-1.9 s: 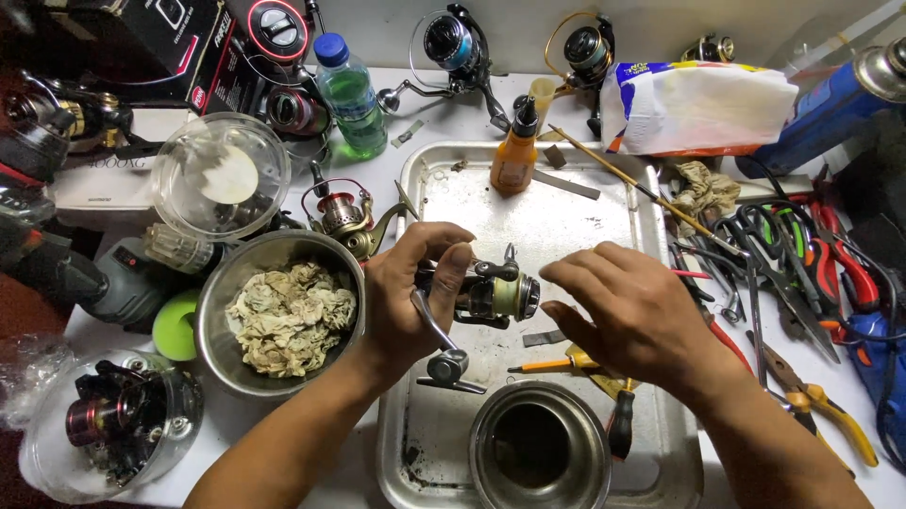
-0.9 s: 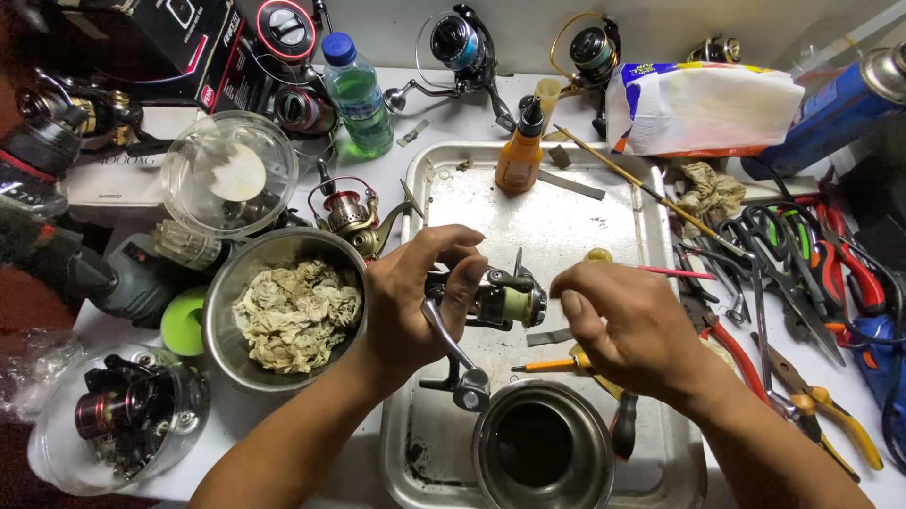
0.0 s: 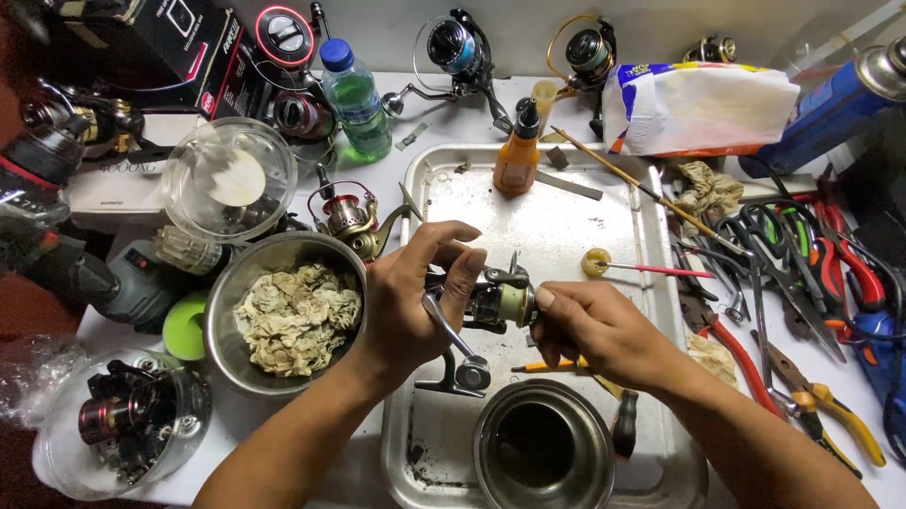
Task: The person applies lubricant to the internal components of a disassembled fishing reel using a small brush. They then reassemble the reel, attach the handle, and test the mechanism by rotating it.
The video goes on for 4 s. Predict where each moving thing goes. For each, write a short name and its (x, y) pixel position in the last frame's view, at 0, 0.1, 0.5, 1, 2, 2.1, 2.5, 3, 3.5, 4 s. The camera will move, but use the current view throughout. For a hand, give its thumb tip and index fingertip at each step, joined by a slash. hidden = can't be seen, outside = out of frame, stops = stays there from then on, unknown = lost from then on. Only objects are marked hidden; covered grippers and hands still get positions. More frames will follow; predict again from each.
left hand: (478, 251)/(479, 238) (472, 243)/(474, 231) (477, 246)/(475, 233) (474, 240)/(475, 230) (478, 237)/(476, 232) (476, 236)/(478, 233) (476, 241)/(476, 231) (485, 245)/(479, 232) (483, 247)/(483, 229) (495, 271)/(488, 244)
right hand: (542, 293)/(534, 345) (539, 305)/(533, 288) (536, 281)/(539, 339) (538, 290)/(535, 307) (538, 312)/(545, 280) (531, 325)/(543, 293) (538, 278)/(535, 324) (514, 328)/(530, 281) (519, 320)/(524, 284) (530, 303)/(533, 333)

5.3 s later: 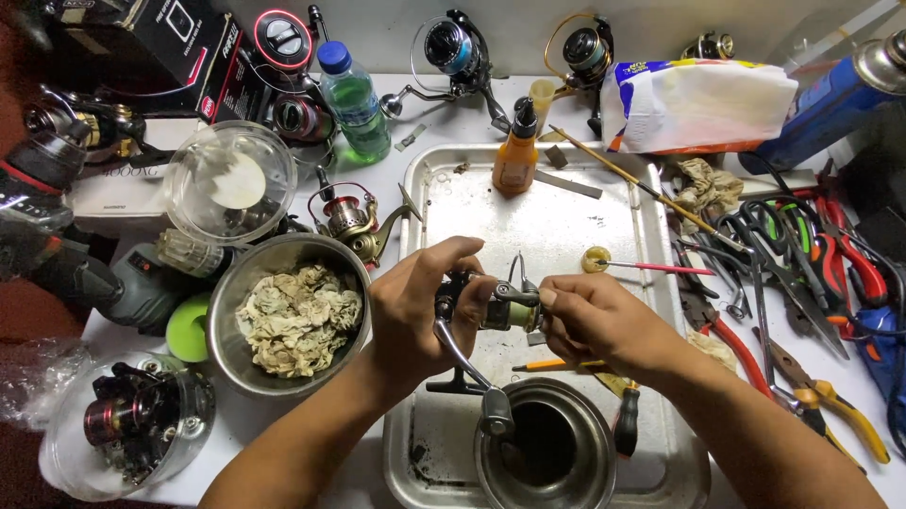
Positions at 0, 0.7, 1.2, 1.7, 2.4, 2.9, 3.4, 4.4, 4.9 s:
black and gold spinning reel with pale yellow line: (495, 307) (487, 305) (491, 307) (484, 295) (490, 306) (485, 301) (492, 306) (492, 253) (583, 260)
left hand: (490, 279)/(482, 249) (478, 257)/(474, 233) (494, 266)/(483, 236) (472, 250)/(475, 234) (485, 256)/(485, 243) (475, 247)/(472, 236) (489, 257)/(480, 243) (456, 237)/(467, 226) (499, 270)/(497, 249)
right hand: (543, 298)/(546, 334) (519, 322)/(524, 280) (529, 301)/(535, 340) (539, 304)/(528, 297) (525, 316)/(535, 304) (523, 314)/(522, 277) (520, 305)/(531, 328) (547, 311)/(501, 314) (646, 261)/(633, 334)

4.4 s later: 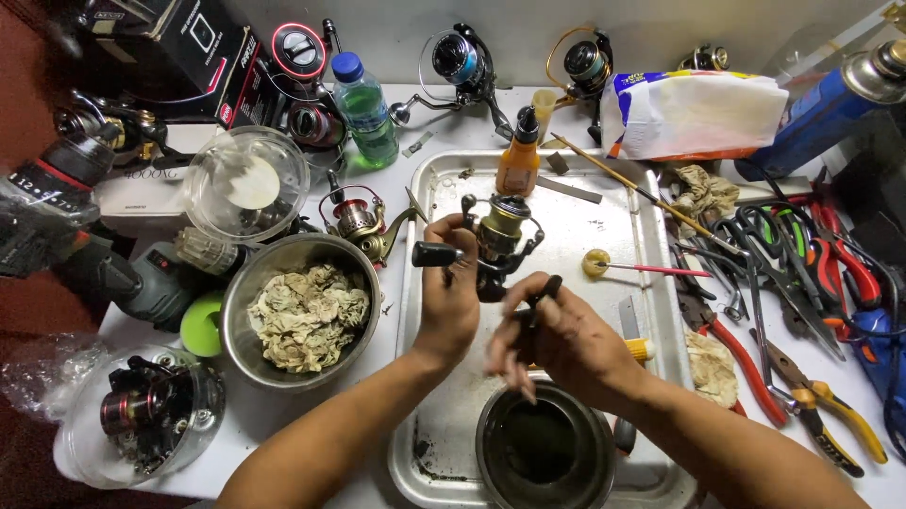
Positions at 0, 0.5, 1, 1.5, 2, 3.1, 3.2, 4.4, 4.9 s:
black and gold spinning reel with pale yellow line: (495, 247) (582, 254) (616, 253) (611, 251) (621, 243) (601, 263) (599, 261) (604, 254) (596, 253)
left hand: (461, 233)/(471, 223) (502, 264)/(501, 245) (547, 373)/(536, 361) (501, 310)/(491, 310) (509, 269)/(494, 266) (428, 209)/(394, 182) (421, 210)/(382, 179) (504, 327)/(502, 309) (555, 392)/(540, 379)
right hand: (548, 301)/(503, 305) (641, 254)/(629, 324) (695, 248)/(681, 323) (687, 248)/(683, 323) (691, 244)/(684, 319) (674, 265)/(670, 325) (670, 266)/(667, 325) (702, 249)/(694, 320) (681, 255)/(673, 327)

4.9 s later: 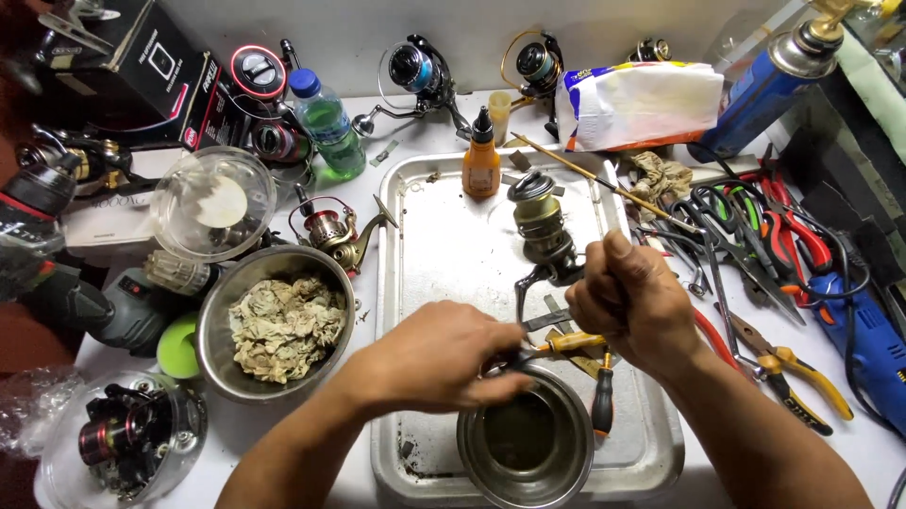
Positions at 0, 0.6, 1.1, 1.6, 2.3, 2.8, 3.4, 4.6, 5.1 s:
black and gold spinning reel with pale yellow line: (545, 236) (559, 227) (555, 225) (543, 230) (545, 232) (557, 231) (565, 227) (555, 243) (550, 228)
left hand: (519, 372)/(506, 363) (475, 251)/(454, 256) (474, 318)/(482, 320) (399, 209)/(346, 153) (438, 244)/(406, 214) (541, 350)/(495, 332) (454, 296)/(468, 311) (461, 342)/(492, 340) (414, 225)/(383, 194)
right hand: (619, 229)/(621, 298) (639, 230)/(632, 288) (629, 226)/(621, 285) (618, 234)/(622, 289) (619, 231)/(618, 291) (631, 228)/(622, 287) (649, 236)/(639, 294) (634, 235)/(632, 295) (636, 228)/(639, 281)

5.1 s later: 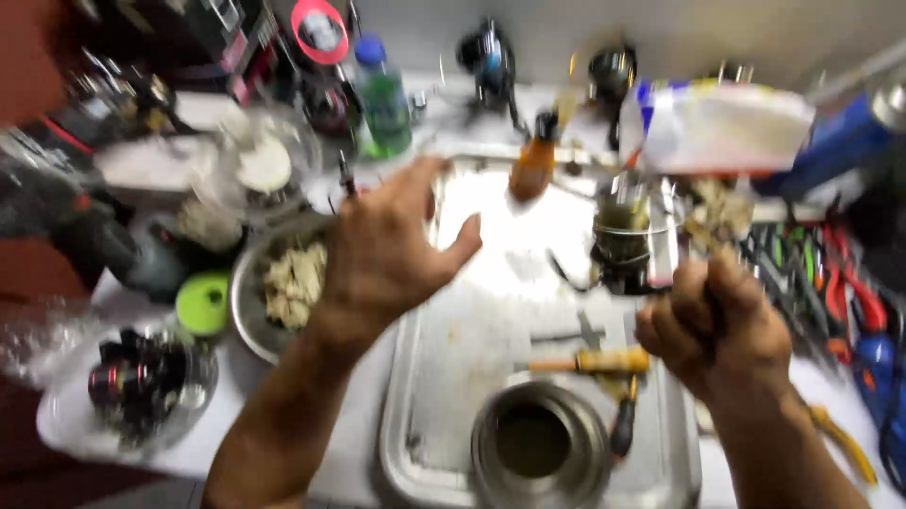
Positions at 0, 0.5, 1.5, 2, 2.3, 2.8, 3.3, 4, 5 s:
black and gold spinning reel with pale yellow line: (623, 247) (632, 244) (629, 259) (617, 247) (651, 241) (607, 261) (593, 281) (645, 251) (645, 286)
left hand: (476, 219)/(447, 180) (478, 220)/(445, 182) (593, 354)/(553, 350) (506, 258)/(494, 250) (548, 265)/(546, 253) (571, 359)/(553, 337) (548, 235)/(577, 254) (574, 358)/(562, 340) (578, 305)/(579, 297)
right hand: (727, 266)/(713, 321) (720, 266)/(709, 321) (714, 286)/(693, 346) (715, 298)/(666, 349) (742, 278)/(704, 340) (708, 311)/(697, 368) (712, 344)/(692, 396) (792, 306)/(731, 368) (805, 302)/(758, 358)

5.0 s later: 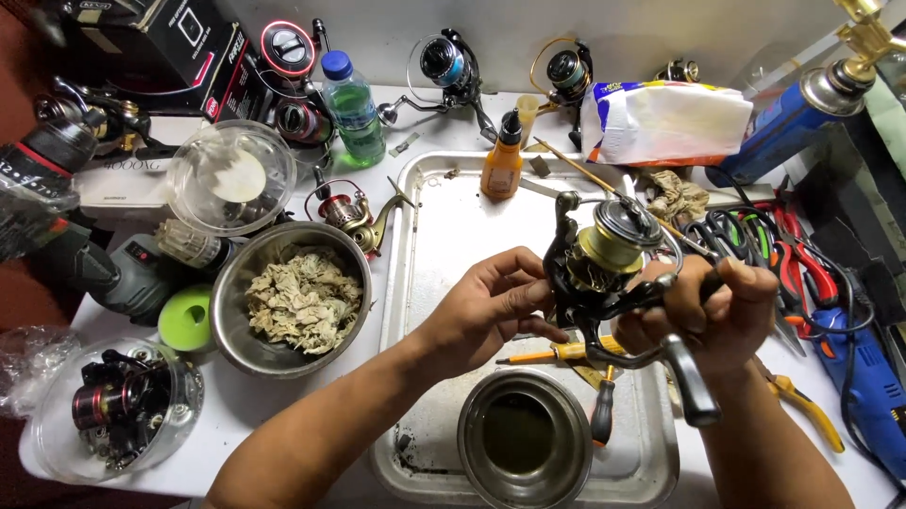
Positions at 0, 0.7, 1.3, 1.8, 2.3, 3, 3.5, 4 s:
black and gold spinning reel with pale yellow line: (597, 269) (607, 286) (591, 279) (583, 281) (587, 276) (542, 240) (547, 238) (542, 233)
left hand: (540, 291)/(542, 285) (585, 334)/(581, 290) (574, 319)/(580, 294) (567, 323)/(580, 281) (541, 315)/(530, 225) (496, 269)/(488, 194) (497, 275)/(507, 219) (500, 265)/(498, 243)
right hand: (731, 269)/(701, 325) (621, 232)/(593, 246) (598, 258)/(584, 249) (617, 234)/(576, 261) (707, 235)/(645, 217) (596, 326)/(590, 313) (604, 325)/(594, 316) (562, 343)/(569, 323)

